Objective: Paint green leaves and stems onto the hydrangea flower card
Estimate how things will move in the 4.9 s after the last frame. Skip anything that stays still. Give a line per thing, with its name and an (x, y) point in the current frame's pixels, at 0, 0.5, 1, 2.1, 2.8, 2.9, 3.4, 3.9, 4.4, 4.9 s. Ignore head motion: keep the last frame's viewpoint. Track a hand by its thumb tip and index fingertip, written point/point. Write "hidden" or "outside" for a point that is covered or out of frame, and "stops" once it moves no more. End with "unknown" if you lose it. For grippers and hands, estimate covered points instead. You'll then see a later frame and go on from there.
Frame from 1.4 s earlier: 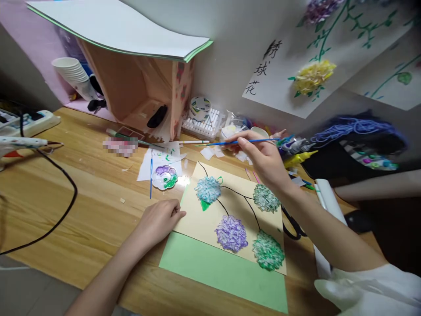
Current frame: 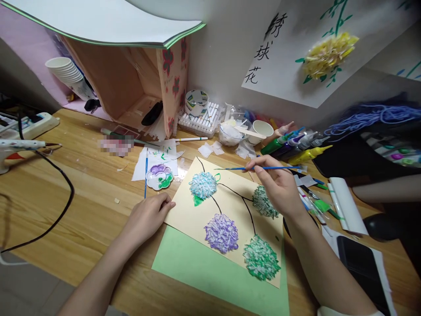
blue paintbrush with green tip: (258, 169) (213, 163) (206, 165) (207, 163) (206, 166) (206, 166) (207, 166) (208, 164) (207, 159) (204, 163)
right hand: (255, 166)/(247, 168) (215, 165)/(204, 168) (207, 167)/(199, 170) (207, 166)/(200, 170) (206, 168)/(199, 172) (205, 168)/(199, 173) (208, 169)/(201, 174) (208, 167)/(202, 172) (206, 162)/(200, 168) (205, 164)/(200, 170)

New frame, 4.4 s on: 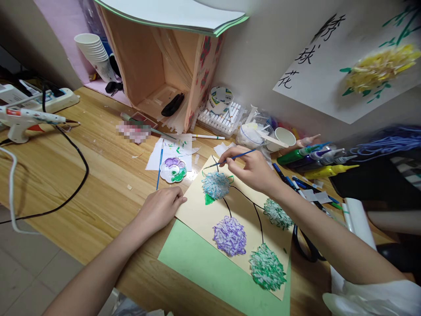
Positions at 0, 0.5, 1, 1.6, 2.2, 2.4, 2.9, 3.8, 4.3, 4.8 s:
blue paintbrush with green tip: (230, 159) (225, 162) (225, 163) (228, 162) (225, 163) (226, 162) (225, 163) (258, 156) (394, 256) (315, 223)
cream hydrangea flower card: (236, 221) (236, 221) (236, 221) (236, 220) (236, 221) (236, 221) (235, 221) (235, 221) (237, 216) (235, 208)
right hand: (229, 162)/(221, 166) (226, 163)/(219, 168) (226, 165)/(220, 169) (228, 164)/(221, 168) (224, 164)/(218, 169) (225, 163)/(219, 168) (226, 164)/(219, 170) (254, 154)/(244, 160) (377, 239)/(345, 229) unknown

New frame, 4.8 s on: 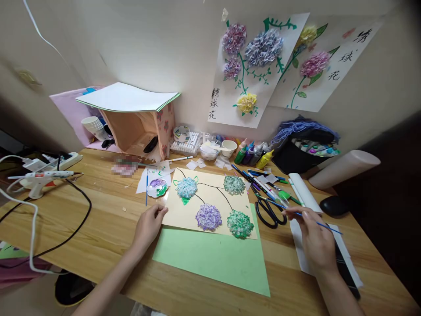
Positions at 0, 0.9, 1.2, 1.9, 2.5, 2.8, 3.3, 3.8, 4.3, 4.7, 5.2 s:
blue paintbrush with green tip: (235, 187) (172, 180) (164, 181) (166, 182) (249, 177) (237, 190) (230, 199) stops
left hand: (166, 207)/(166, 214) (133, 181)/(138, 191) (139, 184)/(145, 193) (142, 185)/(147, 194) (161, 196)/(161, 204) (183, 202)/(180, 210) (186, 207)/(181, 217) stops

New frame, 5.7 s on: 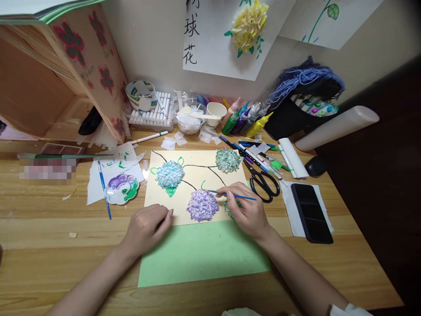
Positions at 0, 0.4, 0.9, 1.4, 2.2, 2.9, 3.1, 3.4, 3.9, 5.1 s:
blue paintbrush with green tip: (229, 195) (234, 193) (234, 189) (236, 190) (238, 187) (236, 187) (238, 188) (237, 185) (233, 188) (309, 218)
left hand: (169, 212)/(162, 228) (170, 212)/(163, 227) (170, 212)/(163, 227) (170, 212)/(164, 228) (171, 212)/(164, 227) (171, 213)/(163, 228) (171, 212)/(163, 227) (171, 213)/(164, 227) (170, 213)/(163, 228) (152, 206)/(147, 219)
right hand: (228, 194)/(217, 194) (232, 192)/(220, 192) (232, 188)/(221, 188) (233, 189)/(221, 190) (235, 186)/(223, 189) (233, 187)/(223, 190) (236, 186)/(225, 190) (235, 185)/(223, 186) (230, 188)/(219, 191) (304, 208)/(281, 208)

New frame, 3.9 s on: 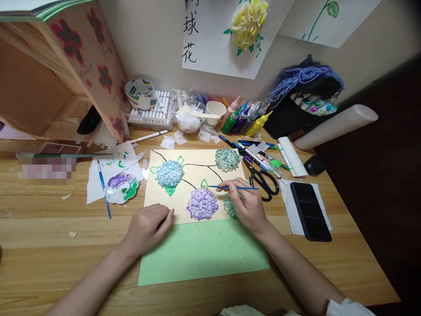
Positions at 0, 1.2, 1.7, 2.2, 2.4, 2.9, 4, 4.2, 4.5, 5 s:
blue paintbrush with green tip: (232, 187) (308, 216) (298, 293) hidden (116, 220) (121, 193) (199, 191) (180, 191) (144, 201) (175, 176)
left hand: (170, 212)/(163, 227) (152, 205)/(147, 218) (146, 227)/(135, 239) (120, 208)/(114, 223) (54, 197)/(70, 207) (57, 194)/(74, 197) (142, 214)/(131, 229) (143, 216)/(133, 236) (142, 215)/(139, 232) (140, 213)/(139, 225)
right hand: (230, 187)/(219, 190) (303, 207)/(280, 206) unknown

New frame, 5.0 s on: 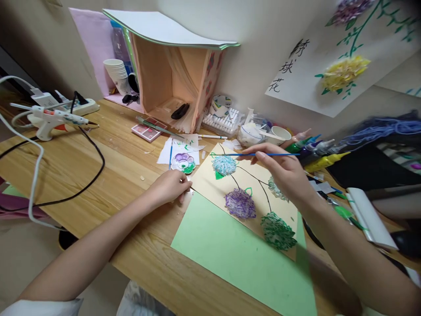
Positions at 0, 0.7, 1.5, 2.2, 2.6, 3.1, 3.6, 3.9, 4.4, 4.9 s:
blue paintbrush with green tip: (253, 155) (259, 190) (252, 191) (252, 190) (252, 191) (253, 190) (256, 190) (255, 189) (260, 188) (248, 186)
left hand: (194, 183)/(188, 194) (193, 179)/(183, 188) (193, 175)/(186, 183) stops
right hand: (254, 154)/(242, 155) (256, 191)/(248, 194) (250, 193)/(241, 195) (250, 191)/(242, 194) (250, 191)/(243, 195) (250, 191)/(243, 194) (251, 190)/(245, 194) (252, 190)/(246, 194) (255, 188)/(248, 194) (244, 186)/(238, 192)

